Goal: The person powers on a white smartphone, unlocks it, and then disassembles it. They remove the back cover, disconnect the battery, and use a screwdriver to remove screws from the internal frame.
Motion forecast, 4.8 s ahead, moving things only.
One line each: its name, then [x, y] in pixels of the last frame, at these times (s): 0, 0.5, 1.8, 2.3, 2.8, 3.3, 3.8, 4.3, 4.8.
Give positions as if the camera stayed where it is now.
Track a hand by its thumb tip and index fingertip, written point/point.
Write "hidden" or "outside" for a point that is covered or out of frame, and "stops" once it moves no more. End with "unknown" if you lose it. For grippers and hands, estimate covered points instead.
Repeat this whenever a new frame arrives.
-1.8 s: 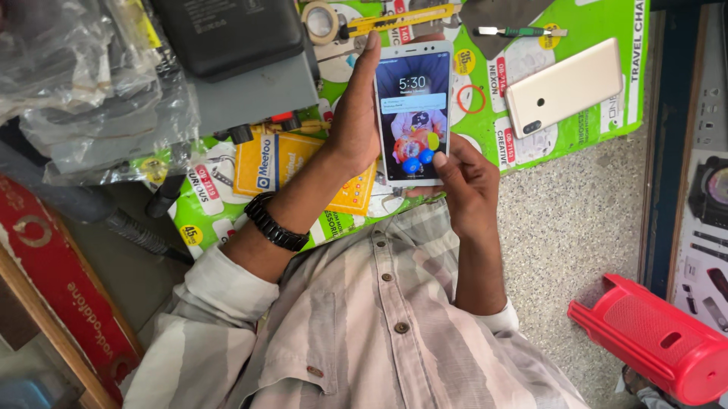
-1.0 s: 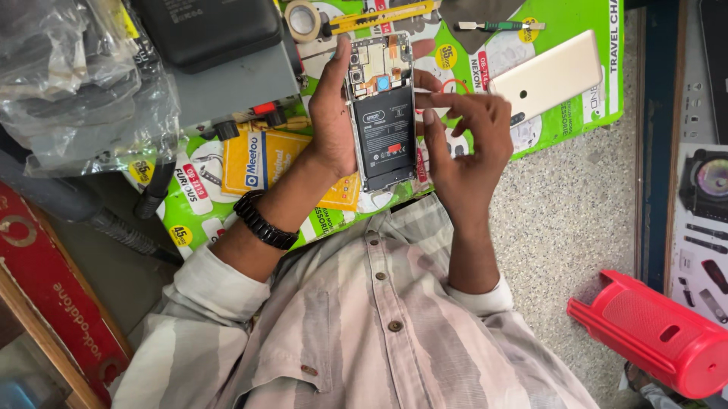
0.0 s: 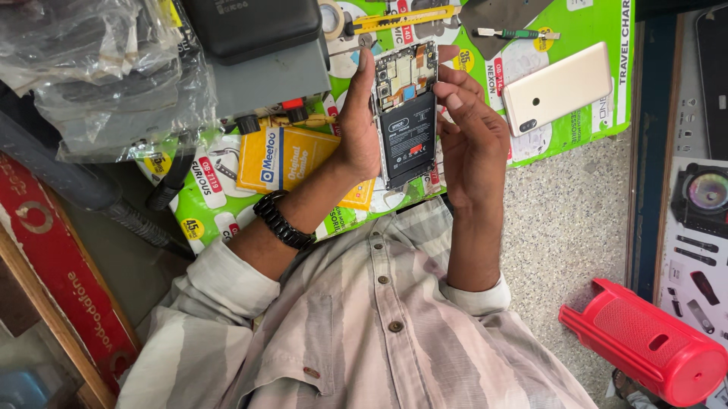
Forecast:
white smartphone body: [406, 115] [410, 115] [401, 111] [402, 111] [412, 120] [411, 127] stops
black phone battery: [409, 135] [413, 136] [430, 145] [460, 128] stops
phone motherboard: [405, 74] [411, 76] [399, 67] [399, 65] [414, 74] [417, 84] [418, 84] stops
left hand: [357, 52]/[441, 56] [364, 51]/[450, 59] [353, 40]/[442, 48] [349, 38]/[448, 49] [371, 47]/[453, 56] [387, 45]/[459, 77] [383, 43]/[461, 79] [386, 49]/[458, 86] [386, 47]/[460, 79]
right hand: [456, 100]/[439, 87] [455, 97]/[439, 74] [498, 126]/[497, 122] [481, 79]/[488, 66] [441, 108]/[444, 98] [437, 116]/[439, 99] [432, 119]/[440, 100] [433, 122]/[439, 106] [433, 116]/[467, 109]

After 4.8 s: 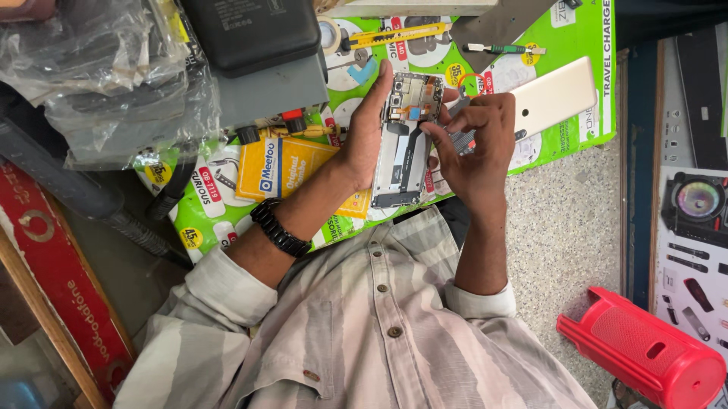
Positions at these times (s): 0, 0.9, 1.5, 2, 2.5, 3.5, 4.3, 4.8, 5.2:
phone motherboard: [414, 98] [412, 95] [408, 101] [410, 104] [414, 104] [423, 112] [424, 107] stops
left hand: [379, 61]/[450, 90] [382, 59]/[452, 88] [383, 70]/[443, 96] [387, 67]/[443, 96] [391, 71]/[440, 90] [397, 73]/[445, 101] [391, 69]/[449, 96] [392, 72]/[454, 107] [381, 67]/[452, 107]
right hand: [426, 125]/[458, 117] [429, 125]/[465, 122] [423, 125]/[452, 90] [423, 128]/[472, 88] [413, 126]/[440, 100] [416, 136]/[443, 74] [419, 135]/[441, 92] [448, 106]/[464, 70] [455, 106]/[513, 55]

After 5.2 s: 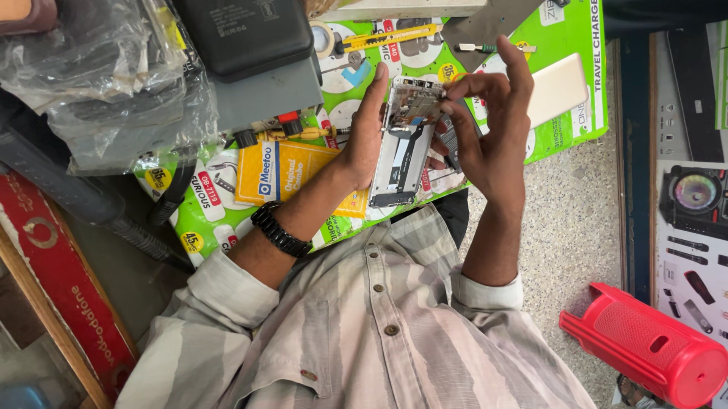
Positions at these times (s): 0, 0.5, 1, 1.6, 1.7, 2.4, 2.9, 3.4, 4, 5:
white smartphone body: [406, 142] [407, 144] [407, 142] [406, 143] [406, 142] [405, 140] [403, 143] [394, 148] [393, 159] [400, 165]
phone motherboard: [416, 106] [420, 108] [474, 93] [465, 127] [459, 128] stops
green-handled metal pry tool: [495, 48] [495, 48] [495, 48] [495, 48] [495, 48] [495, 48] [495, 48] [495, 48] [487, 59] [464, 160]
left hand: [374, 69]/[444, 106] [377, 69]/[448, 106] [372, 68]/[449, 99] [367, 69]/[451, 98] [366, 69]/[450, 97] [370, 77]/[436, 91] [368, 74]/[433, 95] [380, 84]/[433, 76] [413, 108]/[396, 112] [421, 111]/[399, 122]
right hand: [447, 105]/[502, 53] [451, 115]/[511, 75] [500, 104]/[580, 74] [482, 137]/[525, 113] [479, 133]/[511, 117] [393, 172]/[388, 154] [399, 174]/[397, 163] [448, 131]/[450, 122] [496, 73]/[499, 55] [457, 155]/[470, 150]

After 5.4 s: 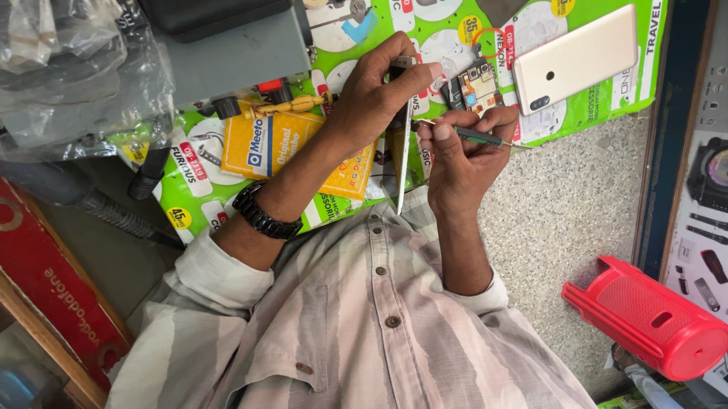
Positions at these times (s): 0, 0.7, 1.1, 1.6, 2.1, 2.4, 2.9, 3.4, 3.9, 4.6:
white smartphone body: [405, 135] [400, 133] [404, 135] [407, 135] [410, 139] [409, 138] [408, 141] [410, 141] [413, 141] [421, 139]
green-handled metal pry tool: [475, 135] [519, 142] [484, 161] [472, 151] [470, 151] [466, 146] [466, 145] [468, 149] [467, 152] [463, 163]
left hand: [433, 72]/[405, 79] [429, 66]/[403, 78] [431, 70]/[404, 79] [434, 73]/[408, 80] [438, 75]/[410, 83] [438, 75]/[410, 85] [437, 75]/[416, 90] [438, 75]/[413, 88] [438, 79]/[415, 91] [440, 76]/[415, 82]
right hand: [444, 125]/[482, 121] [584, 147]/[537, 119] [481, 144]/[473, 138] [447, 133]/[451, 130] [440, 129]/[452, 133] [439, 127]/[452, 131] [440, 129]/[448, 130] [441, 131]/[452, 135] [444, 133]/[450, 137] [443, 135]/[452, 142]

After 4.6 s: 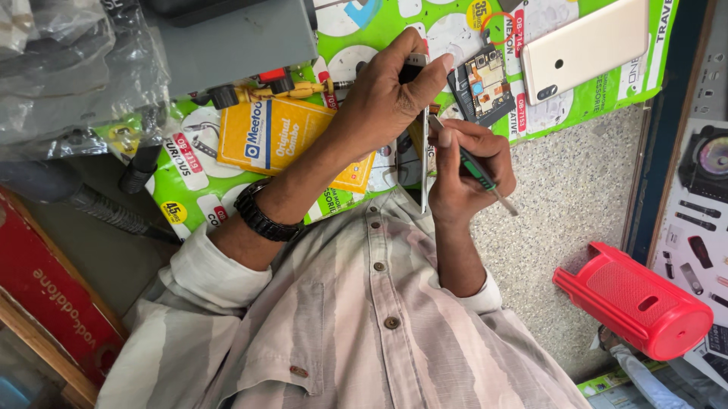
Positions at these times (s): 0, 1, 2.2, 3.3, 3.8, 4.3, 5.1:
green-handled metal pry tool: [473, 166] [468, 170] [463, 167] [465, 157] [467, 169] [468, 173] [461, 175]
left hand: [448, 68]/[419, 72] [450, 71]/[423, 81] [443, 52]/[424, 89] [442, 52]/[412, 91] [440, 52]/[411, 90] [446, 59]/[417, 97] [443, 62]/[419, 97]
right hand: [447, 130]/[456, 138] [446, 132]/[453, 143] [440, 128]/[450, 138] [443, 116]/[447, 129] [442, 120]/[449, 136] [448, 123]/[455, 137] [437, 128]/[450, 142]

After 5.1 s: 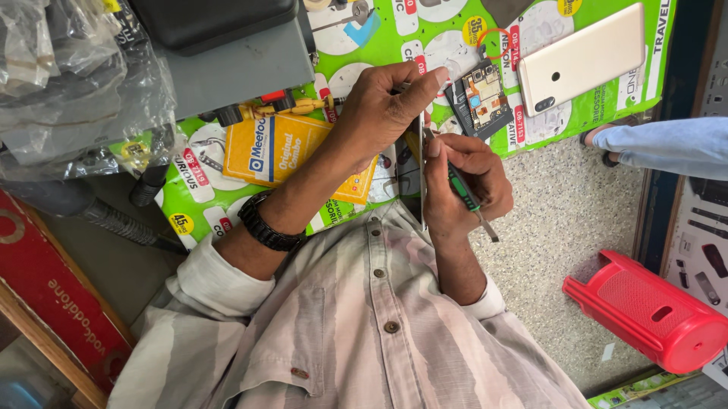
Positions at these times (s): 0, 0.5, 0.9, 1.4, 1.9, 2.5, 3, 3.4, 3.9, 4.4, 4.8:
right hand: [436, 142]/[449, 155] [441, 138]/[449, 153] [447, 139]/[455, 154] [445, 139]/[452, 154] [446, 137]/[453, 155] [450, 137]/[457, 156] [449, 140]/[457, 159] [449, 137]/[455, 154] [447, 139]/[454, 159] stops

